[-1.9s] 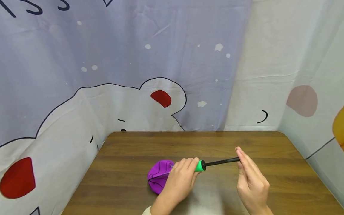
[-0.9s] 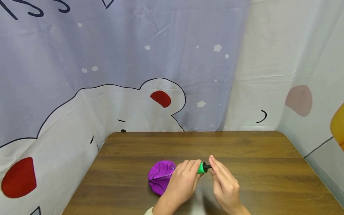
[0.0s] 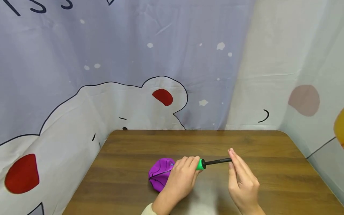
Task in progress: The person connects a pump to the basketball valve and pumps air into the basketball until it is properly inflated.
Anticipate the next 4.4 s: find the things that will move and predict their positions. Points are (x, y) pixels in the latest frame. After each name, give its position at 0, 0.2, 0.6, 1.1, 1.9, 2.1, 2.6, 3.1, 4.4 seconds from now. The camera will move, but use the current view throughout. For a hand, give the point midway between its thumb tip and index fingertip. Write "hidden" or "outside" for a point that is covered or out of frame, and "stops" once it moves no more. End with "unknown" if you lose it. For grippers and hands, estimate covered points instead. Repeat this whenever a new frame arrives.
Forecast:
right hand: (228, 156) (220, 160) (208, 163) (219, 159) (225, 157) (217, 160) (208, 167) (224, 159) (212, 167)

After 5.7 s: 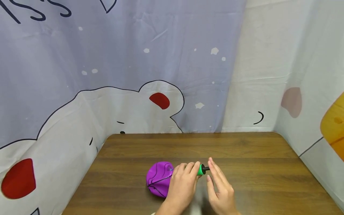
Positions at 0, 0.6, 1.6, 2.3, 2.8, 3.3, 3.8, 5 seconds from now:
right hand: (207, 168) (223, 159) (205, 167) (228, 157) (217, 162) (208, 166) (230, 156) (221, 162)

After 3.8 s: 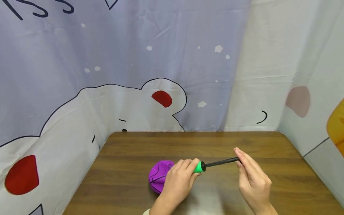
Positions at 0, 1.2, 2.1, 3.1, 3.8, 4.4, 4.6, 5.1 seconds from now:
left hand: (198, 166) (200, 169) (202, 170) (201, 168) (203, 171) (200, 167) (201, 168) (201, 169)
right hand: (233, 156) (224, 161) (210, 168) (227, 162) (215, 166) (230, 160) (220, 163) (209, 166)

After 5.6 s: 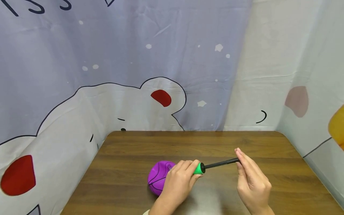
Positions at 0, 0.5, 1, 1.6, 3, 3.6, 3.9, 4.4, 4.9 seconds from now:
right hand: (234, 156) (218, 164) (213, 164) (223, 161) (219, 163) (218, 164) (232, 157) (212, 165) (217, 165)

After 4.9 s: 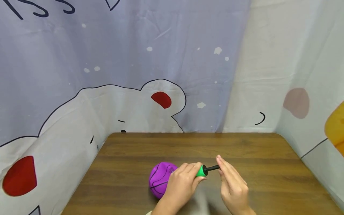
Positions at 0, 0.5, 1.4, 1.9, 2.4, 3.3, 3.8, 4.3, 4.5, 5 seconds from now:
right hand: (217, 164) (229, 160) (228, 161) (223, 164) (211, 169) (220, 166) (214, 171) (234, 159) (228, 161) (211, 172)

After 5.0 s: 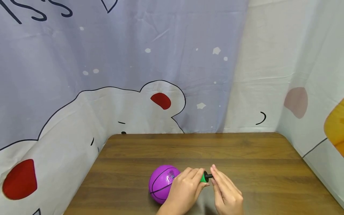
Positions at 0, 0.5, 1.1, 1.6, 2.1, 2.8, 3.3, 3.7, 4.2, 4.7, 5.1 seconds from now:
right hand: (210, 174) (223, 166) (221, 167) (211, 174) (234, 163) (210, 173) (232, 162) (224, 164) (209, 173) (229, 164) (223, 166)

